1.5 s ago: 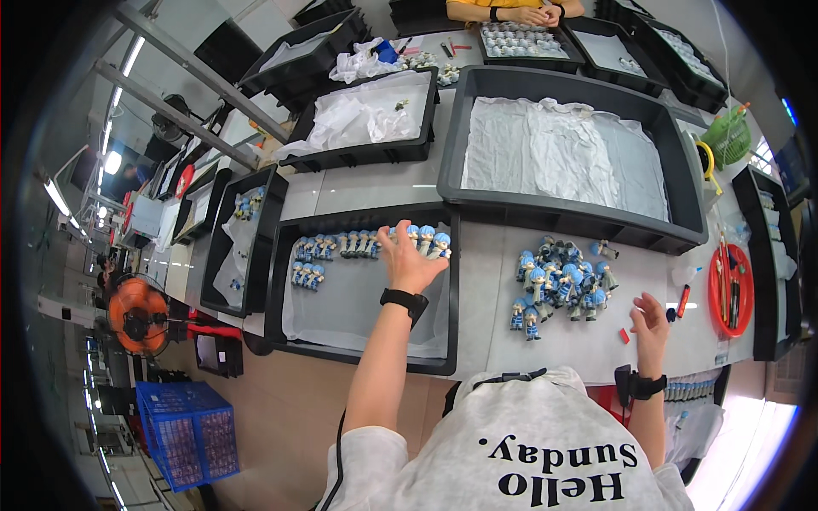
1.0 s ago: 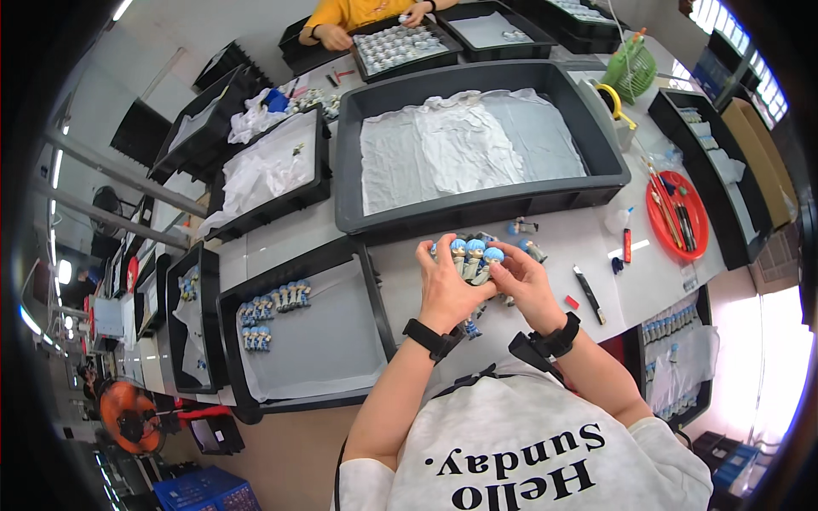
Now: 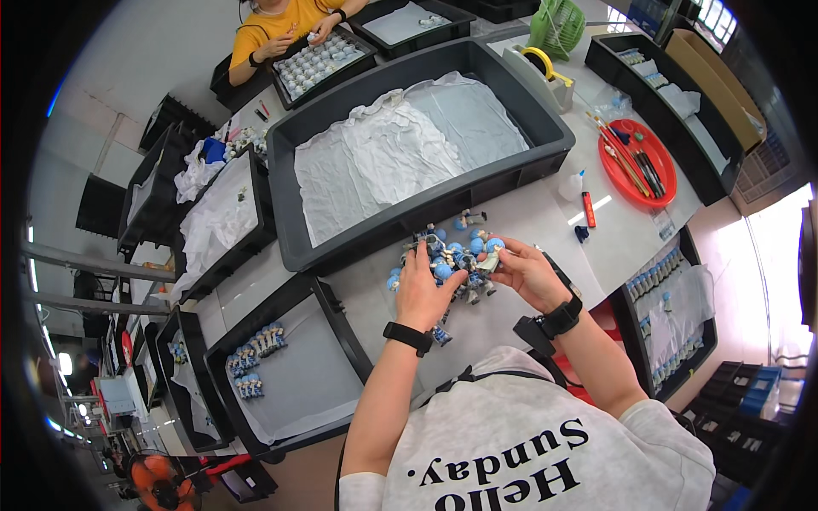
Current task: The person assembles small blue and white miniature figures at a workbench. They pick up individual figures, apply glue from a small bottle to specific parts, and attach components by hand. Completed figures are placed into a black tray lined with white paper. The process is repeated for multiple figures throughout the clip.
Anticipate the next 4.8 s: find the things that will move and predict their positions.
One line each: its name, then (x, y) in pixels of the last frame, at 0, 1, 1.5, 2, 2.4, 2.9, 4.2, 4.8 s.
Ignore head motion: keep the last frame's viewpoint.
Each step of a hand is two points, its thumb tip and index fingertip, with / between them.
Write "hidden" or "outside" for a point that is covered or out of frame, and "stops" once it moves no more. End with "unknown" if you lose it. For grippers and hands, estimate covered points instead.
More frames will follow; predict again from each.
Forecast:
small white glue bottle: (570, 187) (570, 187) (570, 187) (570, 187) (570, 187) (574, 184) (506, 278) (509, 282)
blue and white figure: (489, 255) (475, 284) (474, 284) (475, 278) (460, 276) (465, 273) stops
left hand: (458, 273)/(422, 243) (467, 280)/(467, 273) (468, 282)/(467, 277) (472, 286)/(473, 260) (460, 288)/(452, 259) (468, 288)/(460, 258) (473, 291)/(456, 261) (477, 292)/(459, 262)
right hand: (502, 248)/(487, 239) (485, 277)/(473, 266) unknown

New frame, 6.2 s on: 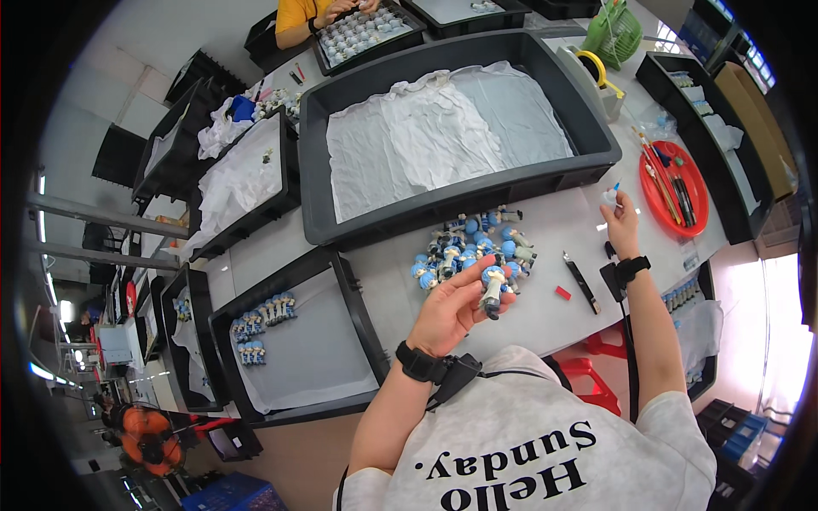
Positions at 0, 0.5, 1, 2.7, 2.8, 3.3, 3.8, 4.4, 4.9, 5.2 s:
blue and white figure: (493, 289) (490, 299) (503, 310) (501, 316) (501, 316) (498, 313) (497, 298) (489, 290) stops
left hand: (480, 283)/(492, 254) (480, 294)/(493, 263) (491, 306)/(501, 277) unknown
right hand: (602, 208)/(609, 191) (610, 209)/(626, 197) (516, 296)/(513, 284) (510, 296)/(505, 292) (510, 296)/(506, 292) (508, 296)/(505, 288) (517, 287)/(512, 275) (499, 306)/(499, 283) (492, 313)/(498, 290) (495, 312)/(497, 292)

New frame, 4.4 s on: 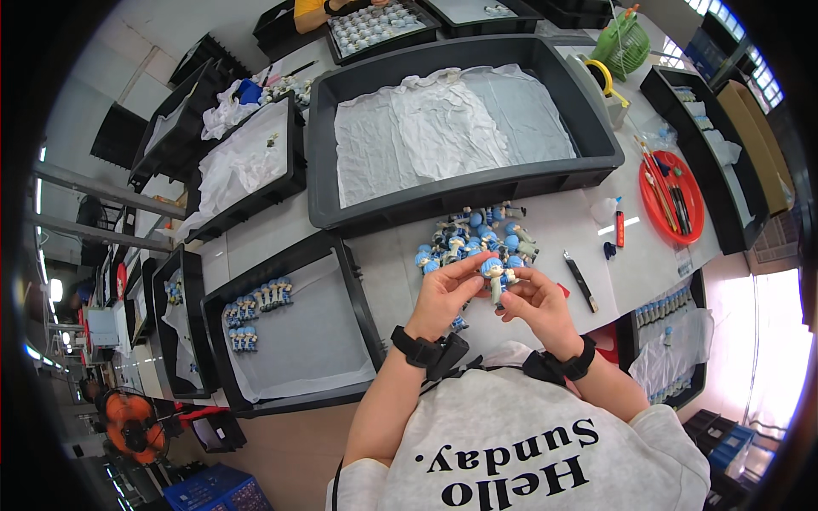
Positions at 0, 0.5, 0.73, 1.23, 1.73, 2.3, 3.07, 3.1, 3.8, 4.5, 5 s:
blue and white figure: (495, 280) (495, 278) (496, 278) (511, 230) hidden hidden hidden hidden hidden hidden hidden
bunch of blue and white figures: (276, 294) (276, 294) (276, 294) (276, 294) (271, 293) (284, 288) (314, 281) (319, 279) (484, 233) hidden hidden
left hand: (482, 281)/(490, 252) (487, 291)/(489, 253) (487, 291)/(488, 254) (446, 286)/(446, 262) (298, 287)/(271, 277) (306, 296)/(268, 289) (327, 295)/(307, 270) (333, 295)/(313, 269) (507, 262)/(483, 214) (269, 315)/(242, 305) (273, 342)/(242, 336)
right hand: (505, 296)/(504, 275) (497, 303)/(502, 281) (499, 302)/(501, 284) (512, 248)/(519, 238) (535, 229)/(539, 240) (569, 233)/(560, 241) (558, 232)/(544, 236) (557, 234)/(544, 238) (536, 242)/(532, 224) (537, 229)/(539, 214) (548, 228)/(547, 219)

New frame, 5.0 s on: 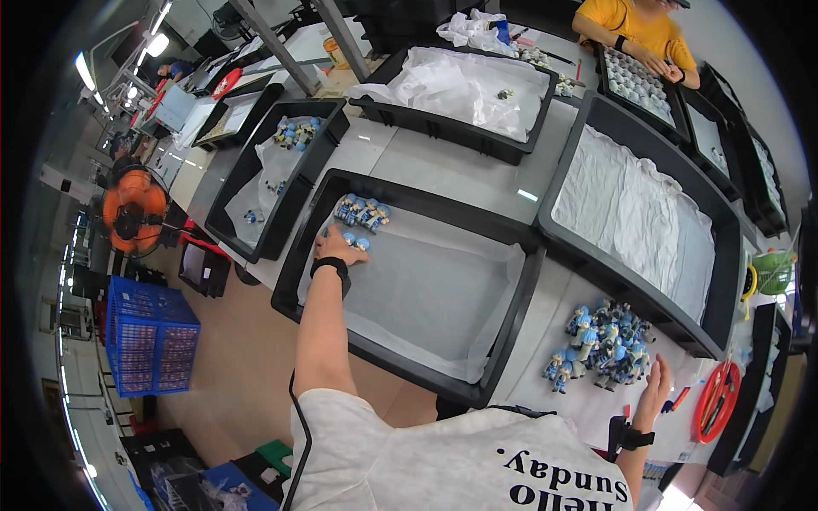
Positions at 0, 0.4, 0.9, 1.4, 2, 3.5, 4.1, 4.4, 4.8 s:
bunch of blue and white figures: (349, 241) (382, 252) (609, 371) (617, 383) (639, 345) hidden hidden hidden hidden
bunch of blue and white figures: (363, 212) (363, 212) (363, 212) (363, 212) (363, 212) (366, 215) (371, 217) (412, 229) (609, 353)
left hand: (363, 260)/(333, 229) (402, 258)/(393, 237) (568, 382)/(609, 342) (585, 374)/(614, 365) (627, 365)/(640, 321) (384, 235)/(357, 201) (392, 230)/(361, 215) (426, 247)/(407, 223) (593, 371)/(595, 334)
right hand: (659, 365)/(658, 356) (661, 366)/(659, 355) (604, 386)/(617, 362) (610, 373)/(617, 360) (649, 358)/(656, 339) (648, 351)/(652, 341) (655, 358)/(659, 349) (661, 358)/(665, 344) (610, 378)/(616, 345)

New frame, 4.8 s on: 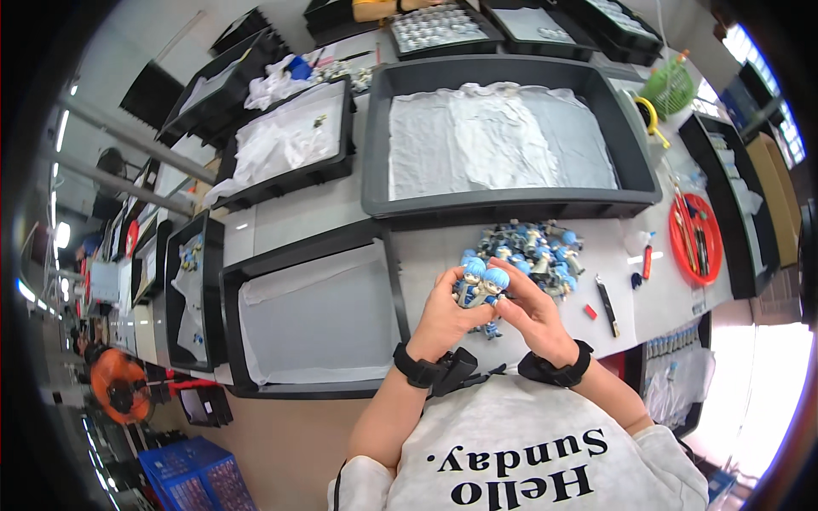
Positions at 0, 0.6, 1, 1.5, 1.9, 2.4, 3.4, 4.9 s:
bunch of blue and white figures: (481, 282) (536, 295) (539, 289) (564, 272) (578, 261) (565, 264) hidden hidden
blue and white figure: hidden (536, 290) (539, 285) (553, 277) (552, 276) (546, 276) (546, 279) (562, 265)
blue and white figure: hidden hidden hidden hidden hidden hidden (517, 275) (524, 302)
left hand: (492, 304)/(478, 270) (526, 321)/(521, 282) (525, 310)/(517, 280) (530, 301)/(524, 266) (542, 286)/(533, 255) (531, 288)/(515, 255) (523, 293)/(528, 273) (525, 320)/(526, 292)
right hand: (500, 304)/(493, 268) (550, 285)/(532, 276) (556, 272)/(534, 275) (571, 266)/(547, 272) (571, 264)/(550, 269) (561, 265)/(543, 271) (562, 268)/(545, 270) (554, 271)/(561, 254)

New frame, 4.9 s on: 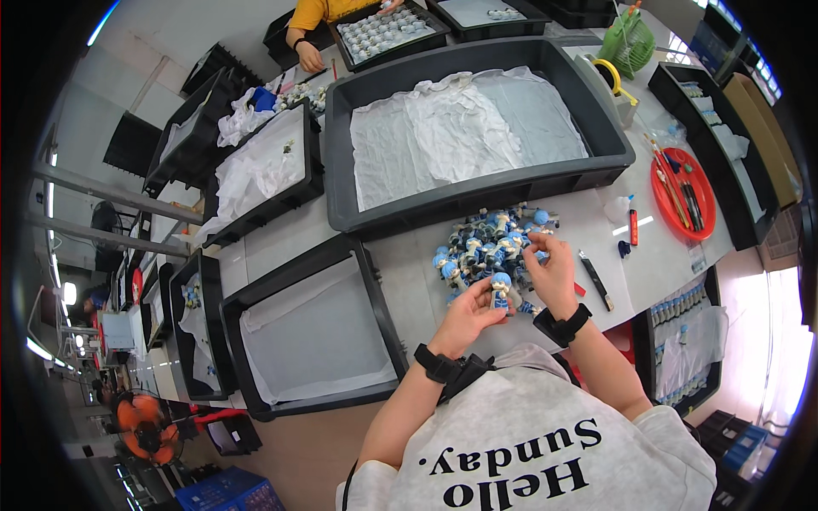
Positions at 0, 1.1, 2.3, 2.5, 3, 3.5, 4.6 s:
left hand: (504, 308)/(503, 279) (493, 306)/(490, 287) (490, 305)/(490, 289) (491, 306)/(491, 289) (491, 309)/(495, 303) stops
right hand: (529, 253)/(534, 234) (503, 312)/(501, 279) (500, 311)/(502, 283) (501, 310)/(503, 283) (503, 307)/(506, 281) (504, 310)/(507, 284) (513, 306)/(511, 281)

